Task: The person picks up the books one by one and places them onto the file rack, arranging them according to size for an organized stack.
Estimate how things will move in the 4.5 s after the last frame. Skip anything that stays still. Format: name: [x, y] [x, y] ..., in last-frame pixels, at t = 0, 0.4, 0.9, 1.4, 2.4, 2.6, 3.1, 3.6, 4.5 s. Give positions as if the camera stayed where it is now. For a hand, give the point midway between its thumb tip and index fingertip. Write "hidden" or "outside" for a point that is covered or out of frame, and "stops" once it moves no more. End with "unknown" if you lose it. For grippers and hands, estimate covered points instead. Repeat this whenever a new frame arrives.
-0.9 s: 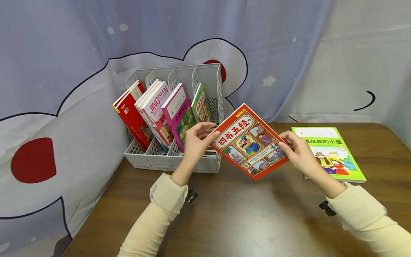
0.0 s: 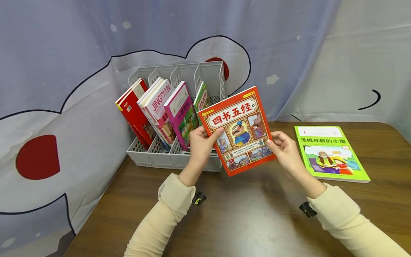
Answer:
orange-red picture book: [238, 133] [225, 119] [186, 83] [190, 81] [201, 89] [200, 86] [209, 81] [213, 91] [211, 102]
left hand: [220, 126] [206, 114] [170, 92] [179, 84] [193, 90] [193, 89] [203, 88] [208, 99] [212, 112]
right hand: [262, 140] [266, 139] [262, 144] [262, 146] [262, 152] [262, 153] [260, 155] [259, 159] [258, 159]

